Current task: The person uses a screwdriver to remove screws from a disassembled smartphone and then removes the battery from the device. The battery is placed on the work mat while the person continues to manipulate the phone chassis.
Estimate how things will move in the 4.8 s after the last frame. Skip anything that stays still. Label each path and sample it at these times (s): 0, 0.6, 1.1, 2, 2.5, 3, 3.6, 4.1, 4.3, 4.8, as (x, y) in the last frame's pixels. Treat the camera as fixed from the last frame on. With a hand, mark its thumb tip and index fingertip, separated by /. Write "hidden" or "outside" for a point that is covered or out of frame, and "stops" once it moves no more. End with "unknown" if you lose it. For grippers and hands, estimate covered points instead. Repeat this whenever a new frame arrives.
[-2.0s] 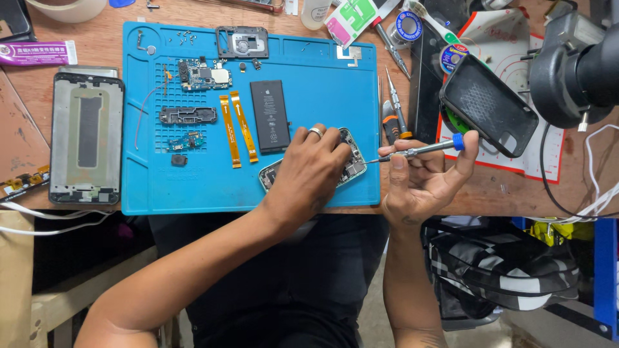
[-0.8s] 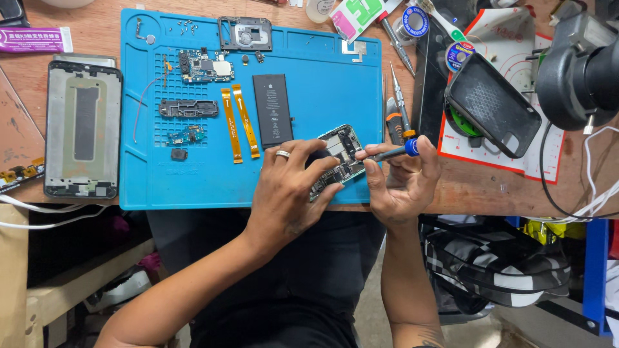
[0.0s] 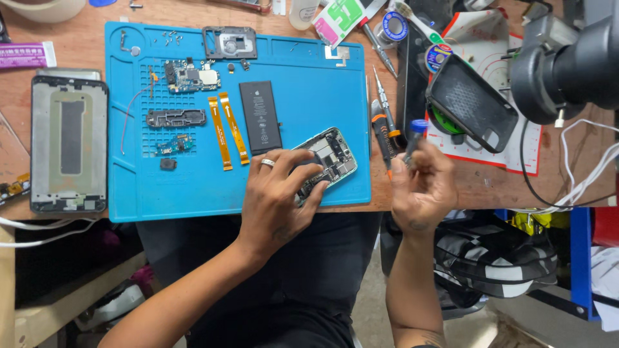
blue-capped screwdriver: (412, 145) (377, 144) (375, 137) stops
red-capped screwdriver: (379, 50) (379, 50) (379, 50) (369, 37) (363, 34) (416, 83) (387, 165) (372, 164) stops
left hand: (323, 185)/(317, 171) (316, 180)/(311, 176) (310, 179)/(304, 177) (298, 175)/(293, 175) (298, 175)/(295, 176) (299, 176)/(295, 177) (305, 182)/(301, 181) stops
right hand: (394, 160)/(426, 142) (376, 157)/(385, 139) (386, 124)/(393, 107) (376, 46)/(387, 37) (367, 42)/(376, 35) (398, 83)/(435, 65) (373, 162)/(429, 152) (359, 165)/(402, 156) (357, 166)/(400, 156) (347, 165)/(393, 155)

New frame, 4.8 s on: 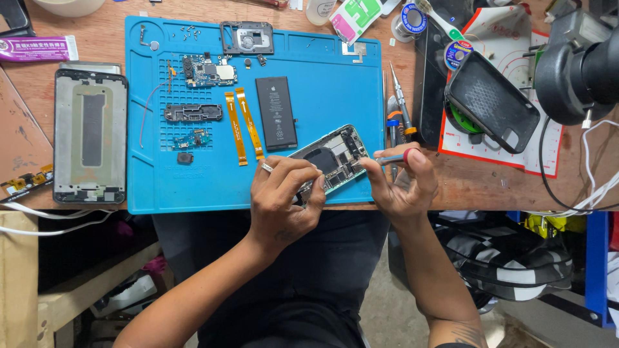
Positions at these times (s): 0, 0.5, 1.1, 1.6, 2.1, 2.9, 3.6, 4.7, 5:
red-capped screwdriver: (391, 159) (388, 158) (389, 168) (388, 163) (391, 162) (394, 160) (396, 160) (409, 149) (414, 150)
left hand: (320, 177)/(316, 176) (320, 177)/(316, 177) (319, 175)/(315, 176) (319, 175)/(315, 176) (319, 174)/(315, 175) (320, 175)/(315, 175) (319, 176)/(314, 174) (336, 187)/(329, 167) (358, 175)/(351, 159)
right hand: (363, 162)/(413, 152) (370, 171)/(408, 147) (378, 170)/(413, 159) (368, 174)/(404, 155) (374, 164)/(414, 154) (379, 162)/(420, 150) (383, 163)/(424, 151) (402, 153)/(457, 134) (407, 152)/(463, 136)

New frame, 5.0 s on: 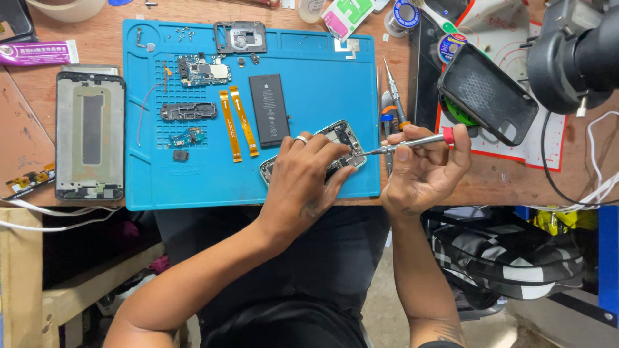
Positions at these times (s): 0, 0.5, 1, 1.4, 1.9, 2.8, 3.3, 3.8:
red-capped screwdriver: (408, 144) (410, 142) (416, 140) (414, 137) (409, 139) (410, 138) (411, 136) (402, 133)
left hand: (352, 170)/(346, 154) (355, 159)/(349, 158) (346, 128)/(343, 121) (341, 94)/(342, 90) (332, 88)/(340, 91) (321, 92)/(337, 84) (331, 87)/(338, 84) (351, 121)/(353, 110)
right hand: (403, 147)/(459, 130) (403, 146)/(460, 129) (408, 143)/(468, 126) (406, 139)/(463, 119) (401, 139)/(458, 116) (404, 138)/(460, 114) (402, 137)/(457, 111) (391, 135)/(427, 107)

